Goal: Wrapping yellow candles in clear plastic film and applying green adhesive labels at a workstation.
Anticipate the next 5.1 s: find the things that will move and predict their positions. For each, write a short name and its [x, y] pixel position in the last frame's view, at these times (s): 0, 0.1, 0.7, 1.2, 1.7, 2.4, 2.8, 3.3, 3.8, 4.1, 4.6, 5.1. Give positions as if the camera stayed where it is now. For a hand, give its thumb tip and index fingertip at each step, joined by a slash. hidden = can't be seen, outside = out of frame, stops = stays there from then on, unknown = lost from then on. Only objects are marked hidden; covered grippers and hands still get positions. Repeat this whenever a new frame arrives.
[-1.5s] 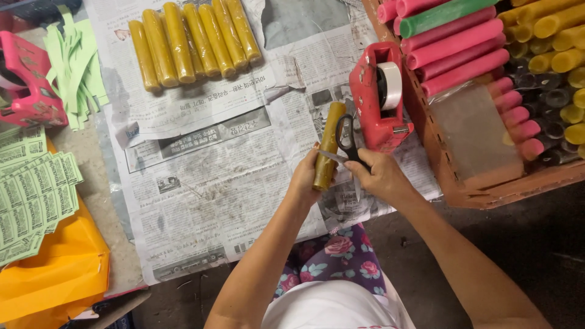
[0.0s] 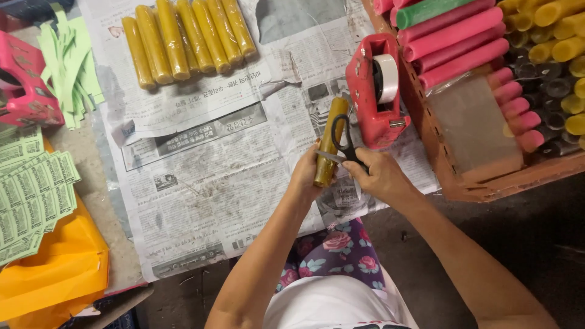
yellow candle: [331, 142] [334, 144] [335, 145] [332, 134] [347, 131] [341, 137] [324, 134] [318, 176] [326, 188] [332, 191] [332, 186] [331, 181]
black-handled scissors: [350, 157] [354, 151] [354, 150] [351, 165] [365, 166] [360, 164] [402, 164] [365, 169] [369, 194] [353, 221] [354, 209] [354, 201]
left hand: [320, 143]/[334, 153] [323, 145]/[337, 155] [324, 145]/[337, 154] [321, 134]/[333, 142] [337, 133]/[350, 143] [330, 136]/[345, 147] [332, 143]/[326, 127] [290, 200]/[305, 174] [310, 193]/[339, 204] [318, 198]/[329, 202] [320, 197]/[323, 197] [319, 192]/[330, 195]
right hand: [346, 166]/[357, 174] [347, 161]/[358, 169] [346, 158]/[362, 166] [343, 173]/[354, 180] [360, 173]/[371, 183] [354, 172]/[365, 178] [394, 170]/[401, 187] [362, 176]/[369, 184] [367, 201]/[369, 199] [357, 220]/[347, 211] [360, 206]/[347, 198] [359, 198]/[348, 190]

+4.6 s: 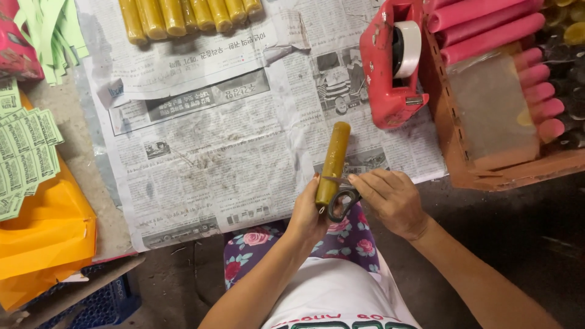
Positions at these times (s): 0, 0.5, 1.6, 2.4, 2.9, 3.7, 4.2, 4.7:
yellow candle: [333, 164] [333, 159] [338, 163] [335, 170] [336, 173] [336, 176] [334, 174] [328, 178]
black-handled scissors: [356, 190] [358, 181] [360, 183] [367, 170] [370, 162] [369, 161] [370, 156] [370, 156]
left hand: [320, 176]/[323, 175] [320, 170]/[331, 174] [324, 170]/[337, 175] [321, 172]/[338, 188] [321, 177]/[338, 192] [325, 181]/[337, 197] [323, 177]/[335, 193] [319, 175]/[327, 197]
right hand: [363, 187]/[351, 178] [363, 179]/[352, 169] [362, 183]/[352, 174] [368, 169]/[360, 159] [372, 162]/[361, 150] [373, 159]/[361, 149] [374, 153]/[360, 144] [375, 158]/[361, 144]

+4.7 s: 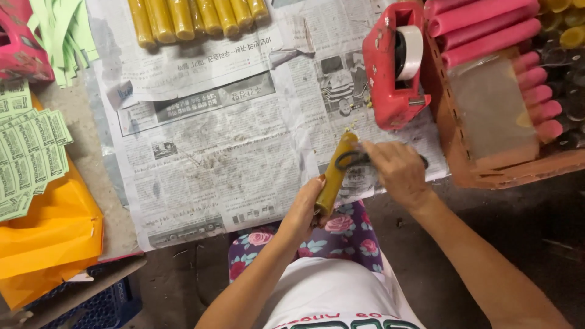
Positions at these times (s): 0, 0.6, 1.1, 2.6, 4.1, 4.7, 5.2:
yellow candle: [335, 176] [326, 163] [310, 173] [320, 209] stops
black-handled scissors: [374, 155] [414, 150] [364, 181] [375, 154] [370, 174] [372, 180] [367, 169]
left hand: [325, 173]/[333, 195] [343, 180]/[346, 167] [327, 174]/[306, 161] [330, 232]/[326, 188] [325, 218]/[318, 180] [328, 215]/[323, 184] [325, 216]/[321, 183]
right hand: [379, 158]/[365, 144] [405, 156]/[407, 151] [367, 183]/[359, 171] [368, 147]/[361, 134] [361, 169]/[355, 158] [363, 179]/[357, 165] [361, 163]/[352, 153]

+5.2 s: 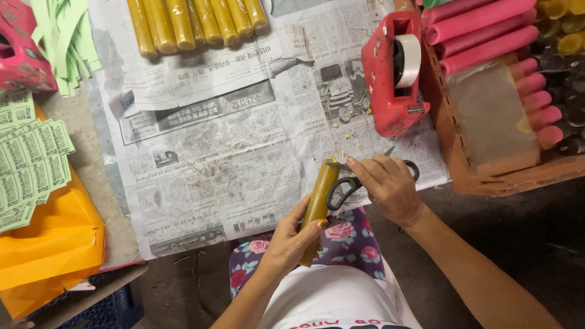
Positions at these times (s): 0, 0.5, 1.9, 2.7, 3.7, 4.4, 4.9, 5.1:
yellow candle: [317, 212] [313, 208] [323, 208] [324, 207] [324, 205] [311, 178] [299, 149] [298, 144]
black-handled scissors: [365, 175] [379, 167] [367, 183] [372, 176] [380, 170] [404, 154] [393, 174] [387, 170]
left hand: [323, 222]/[319, 189] [316, 222]/[309, 188] [320, 216]/[317, 188] [322, 221]/[319, 187] [320, 233]/[319, 188] [295, 185]/[317, 174] [284, 153]/[308, 149] [283, 147]/[303, 144]
right hand: [358, 169]/[350, 159] [377, 164]/[370, 149] [363, 176]/[353, 167] [364, 173]/[360, 158] [371, 170]/[373, 151] [409, 161]/[402, 139] [400, 175]/[393, 159] [392, 170]/[384, 153]

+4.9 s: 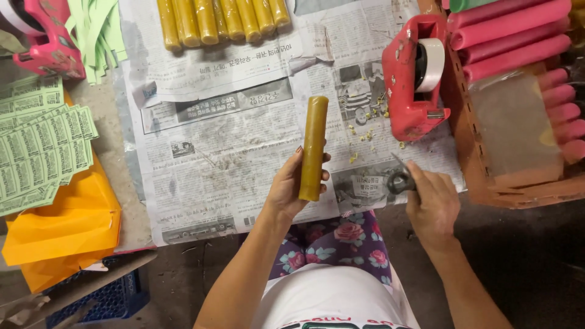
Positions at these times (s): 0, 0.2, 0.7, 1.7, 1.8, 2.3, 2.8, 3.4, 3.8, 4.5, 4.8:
yellow candle: [314, 148] [313, 143] [296, 141] [305, 166] [299, 164] [286, 159] [293, 162] [294, 162] [314, 141] [321, 132] [322, 131]
black-handled scissors: [408, 179] [401, 175] [410, 174] [362, 190] [363, 187] [368, 179] [377, 188] [403, 166] [397, 169] [399, 163] [383, 167]
left hand: [299, 151]/[323, 148] [298, 145]/[318, 143] [282, 132]/[314, 126] [303, 153]/[310, 161] [299, 154]/[303, 159] [302, 149]/[292, 151] [310, 156]/[299, 153] [306, 157]/[297, 149] [327, 135]/[321, 135] [338, 126]/[329, 126] [336, 123]/[329, 126]
right hand: [415, 180]/[408, 164] [406, 174]/[400, 157] [416, 180]/[409, 160] [372, 183]/[351, 168] [375, 182]/[351, 166] [374, 179]/[353, 159] [385, 188]/[365, 171] [408, 171]/[402, 148] [390, 173]/[385, 183] [390, 168]/[398, 180] [385, 173]/[388, 175]

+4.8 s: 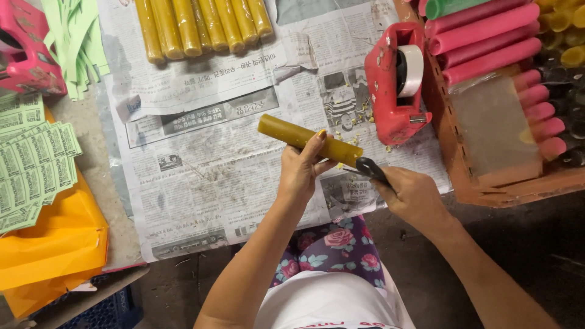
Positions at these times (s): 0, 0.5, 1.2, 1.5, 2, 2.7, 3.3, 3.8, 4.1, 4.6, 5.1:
yellow candle: [310, 141] [242, 148] [228, 157] [227, 155] [227, 155] [204, 189] [284, 143] [316, 162] [314, 180] [253, 171] [258, 168]
black-handled scissors: [372, 174] [398, 177] [270, 162] [270, 162] [270, 162] [327, 160] [372, 163] stops
left hand: [323, 133]/[317, 135] [261, 159]/[238, 138] [236, 170]/[217, 152] [236, 171]/[216, 152] [235, 172]/[214, 151] [200, 197]/[197, 179] [277, 176]/[274, 145] [296, 177]/[299, 161] [319, 137]/[300, 110] [215, 151]/[213, 148] [241, 163]/[224, 150]
right hand: [374, 180]/[376, 181] [391, 187]/[399, 184] [291, 105]/[302, 80] [321, 102]/[346, 85] [454, 243]/[473, 230] [320, 168]/[308, 145] [274, 123]/[287, 106] [306, 136]/[314, 130] [302, 181]/[307, 161] [518, 123]/[556, 102] [542, 129]/[549, 115]

